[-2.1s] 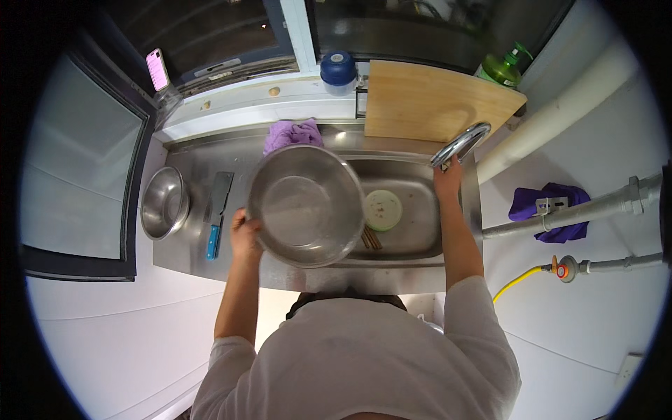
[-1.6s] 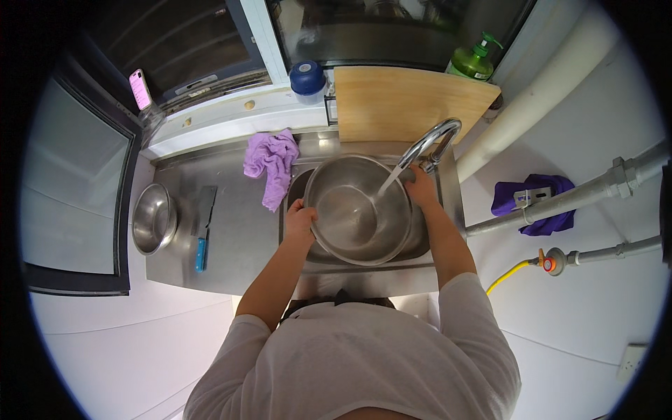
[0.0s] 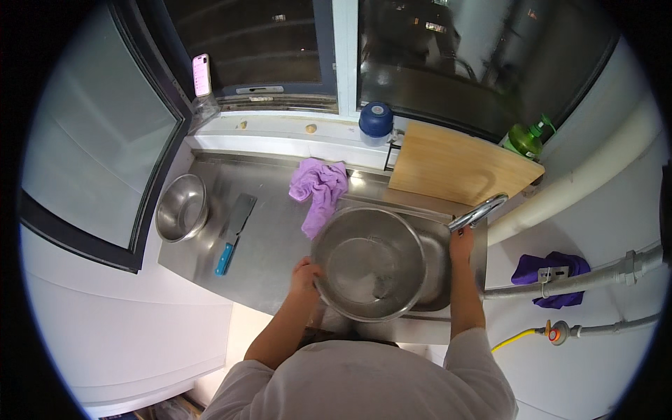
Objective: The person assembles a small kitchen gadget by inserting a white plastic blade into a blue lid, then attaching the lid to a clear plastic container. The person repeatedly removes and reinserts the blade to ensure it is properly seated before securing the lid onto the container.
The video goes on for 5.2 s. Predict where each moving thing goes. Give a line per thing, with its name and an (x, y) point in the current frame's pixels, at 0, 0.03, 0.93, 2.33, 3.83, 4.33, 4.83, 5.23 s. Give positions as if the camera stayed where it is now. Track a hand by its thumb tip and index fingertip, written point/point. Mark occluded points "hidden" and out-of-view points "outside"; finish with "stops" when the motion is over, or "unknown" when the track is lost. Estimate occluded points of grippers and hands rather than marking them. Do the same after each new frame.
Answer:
large steel basin: (369, 264) (361, 264) (260, 266) (236, 248) stops
blue chopper lid body: (376, 119) (376, 119) (376, 124) (297, 257) (245, 274) (216, 294) (194, 293) (191, 285)
blue inner cover disc: hidden hidden hidden (295, 257) (235, 275) (208, 296) (187, 294) (184, 285)
clear plastic container: (375, 136) (375, 136) hidden hidden (311, 236) (299, 304) (276, 267) (287, 296)
left hand: (320, 271)/(315, 260) (311, 275)/(307, 263) (224, 294)/(219, 290) (309, 275)/(284, 232) (256, 289)/(224, 256) (228, 308)/(198, 281) (202, 306)/(181, 280) (198, 301)/(181, 268)
right hand: (454, 227)/(457, 225) (453, 235)/(458, 231) (363, 134)/(391, 109) (339, 235)/(329, 241) (335, 213)/(317, 220) (306, 275)/(292, 286) (294, 252)/(277, 257) (290, 276)/(291, 289)

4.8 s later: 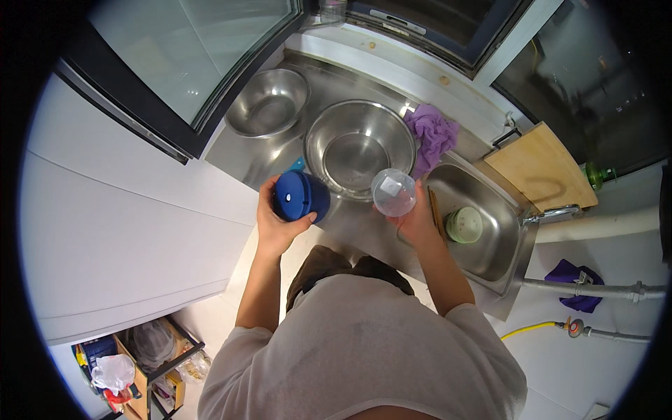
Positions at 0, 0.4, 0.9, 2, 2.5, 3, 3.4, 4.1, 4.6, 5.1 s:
blue chopper lid body: (306, 196) (314, 185) (347, 200) (455, 211) (454, 217) (460, 223) (457, 211) (448, 201) (413, 181) (396, 165)
blue inner cover disc: (291, 196) (298, 183) (333, 197) (397, 176) (448, 209) (457, 219) (447, 200) (449, 191) (414, 177) (398, 163)
clear plastic container: (394, 192) (382, 226) (374, 218) hidden hidden hidden hidden hidden hidden (385, 226)
left hand: (313, 216)/(283, 176) (319, 207)/(294, 161) (356, 224)/(323, 171) (338, 177)/(417, 154) (456, 258)/(440, 168) (468, 265)/(467, 183) (459, 241)/(456, 176) (453, 225)/(428, 156) (412, 201)/(397, 152) (396, 187)/(380, 142)
right hand: (419, 182)/(390, 182) (395, 206)/(380, 219) (387, 206)/(394, 213) (449, 254)/(468, 176) (439, 256)/(463, 181) (452, 268)/(467, 176) (442, 251)/(473, 161) (436, 240)/(460, 165) (490, 120)/(494, 111) (508, 123)/(511, 121)

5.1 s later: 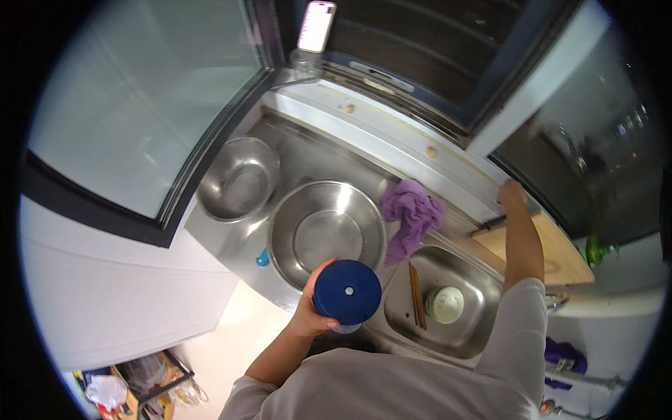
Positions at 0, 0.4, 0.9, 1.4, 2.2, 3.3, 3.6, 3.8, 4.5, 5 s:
blue chopper lid body: (346, 294) (347, 298) (332, 334) (309, 384) (295, 410) (298, 393) (299, 388) (296, 381) (280, 375) (287, 374)
blue inner cover disc: (349, 291) (351, 295) (336, 326) (315, 381) (311, 410) (321, 392) (324, 386) (321, 379) (296, 373) (301, 371)
three-blade cutter with white shaft: (498, 211) (485, 226) (453, 260) (401, 354) (379, 386) (362, 391) (366, 373) (362, 369) (368, 370) (377, 366)
left hand: (338, 326)/(336, 258) (340, 328)/(338, 262) (320, 368)/(318, 281) (310, 416)/(284, 335) outside/(267, 390) unknown
right hand: (504, 192)/(509, 188) (497, 188)/(502, 184) (452, 282)/(457, 260) (403, 368)/(401, 362) (389, 392)/(381, 394) (385, 398)/(380, 408) (383, 377)/(370, 377) (379, 373)/(357, 358) (363, 377)/(354, 374) (374, 375)/(385, 363)

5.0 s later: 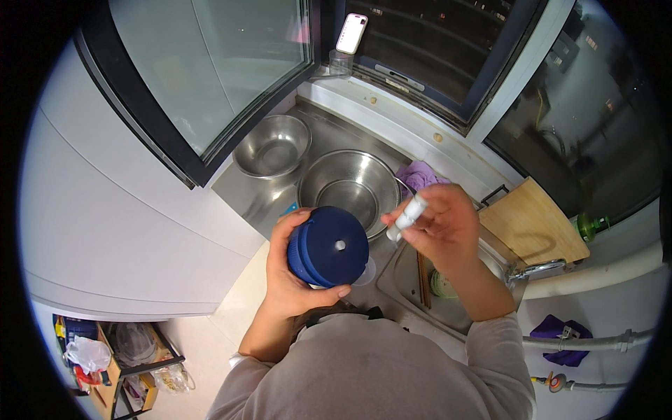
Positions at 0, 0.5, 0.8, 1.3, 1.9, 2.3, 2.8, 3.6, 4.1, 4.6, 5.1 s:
blue chopper lid body: (321, 249) (334, 243) (339, 239) (338, 240) (335, 252) (338, 247) (335, 245) (342, 252) (343, 250) (331, 245) (313, 250)
blue inner cover disc: (336, 245) (350, 238) (354, 234) (357, 235) (364, 244) (364, 241) (360, 238) (366, 248) (368, 245) (348, 244) (318, 248)
three-blade cutter with white shaft: (407, 217) (396, 199) (389, 203) (383, 221) (391, 239) (391, 235) (383, 233) (385, 249) (389, 243) (370, 242) (326, 244)
left hand: (348, 290)/(307, 212) (360, 279)/(322, 204) (365, 277)/(327, 201) (369, 280)/(330, 201) (376, 285)/(334, 212) (379, 274)/(334, 215) (372, 274)/(335, 214) (369, 283)/(350, 222) (370, 279)/(352, 218) (347, 294)/(326, 203) (311, 294)/(294, 200)
right hand: (405, 231)/(416, 194) (407, 200)/(405, 177) (395, 210)/(402, 181) (382, 235)/(398, 203) (381, 253)/(405, 226) (378, 248)/(409, 224) (396, 241)/(398, 212) (403, 254)/(402, 241) (399, 252)/(407, 243) (421, 202)/(399, 226) (472, 187)/(472, 293)

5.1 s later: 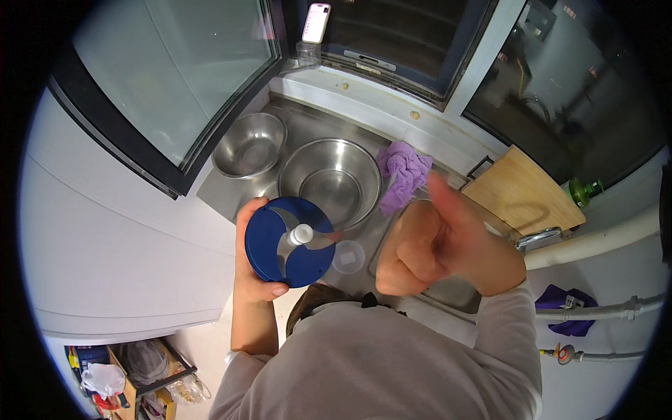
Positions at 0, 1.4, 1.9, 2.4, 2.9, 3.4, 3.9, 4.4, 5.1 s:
blue chopper lid body: (287, 244) (266, 268) (278, 258) (272, 260) (275, 263) (275, 259) (286, 254) (291, 249) (294, 244)
blue inner cover disc: (292, 241) (272, 264) (284, 253) (276, 255) (280, 259) (283, 254) (304, 247) (312, 243) (315, 236)
three-blade cutter with white shaft: (299, 236) (288, 255) (299, 246) (288, 247) (294, 249) (298, 243) (319, 242) (327, 240) (331, 227)
left hand: (288, 288)/(264, 196) (281, 313)/(237, 219) (292, 303)/(251, 210) (285, 303)/(239, 216) (290, 306)/(243, 218) (293, 299)/(249, 214) (312, 292)/(278, 211) (320, 284)/(289, 208) (325, 270)/(292, 211)
right hand: (435, 160)/(451, 276) (341, 260)/(357, 314) (395, 210)/(392, 264) (390, 222)/(388, 280) (403, 219)/(399, 280) (439, 185)/(428, 220) (347, 226)/(331, 221) (354, 238)/(348, 227) (352, 225)/(346, 216)

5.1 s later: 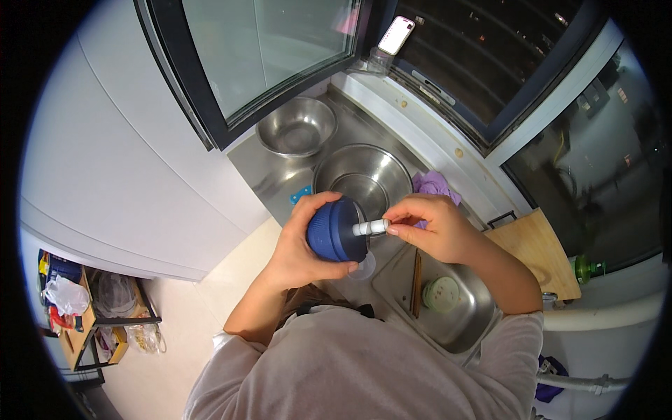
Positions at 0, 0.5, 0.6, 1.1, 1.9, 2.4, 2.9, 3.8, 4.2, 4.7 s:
blue chopper lid body: (330, 231) (333, 242) (338, 246) (332, 251) (352, 260) (358, 272) (361, 269) (344, 279) (339, 287) (349, 279)
blue inner cover disc: (353, 230) (346, 242) (346, 244) (333, 248) (351, 245) (357, 251) (361, 244) (342, 251) (337, 263) (348, 260)
three-blade cutter with white shaft: (372, 227) (366, 243) (363, 246) (332, 240) (349, 216) (356, 221) (363, 215) (339, 214) (329, 225) (358, 235)
left hand: (351, 266)/(338, 199) (337, 289)/(334, 194) (328, 289)/(331, 191) (297, 286)/(332, 190) (263, 257)/(364, 206) (276, 248)/(382, 216) (288, 231)/(388, 222) (274, 225)/(385, 223) (271, 229)/(392, 234) (275, 226)/(367, 215)
right hand: (392, 231)/(388, 221) (421, 234)/(406, 220) (410, 244)/(401, 229) (405, 263)/(387, 238) (392, 220)/(389, 205) (383, 221)/(377, 211) (382, 211)/(381, 203) (388, 221)/(385, 191) (367, 227)/(346, 188) (381, 227)/(353, 210)

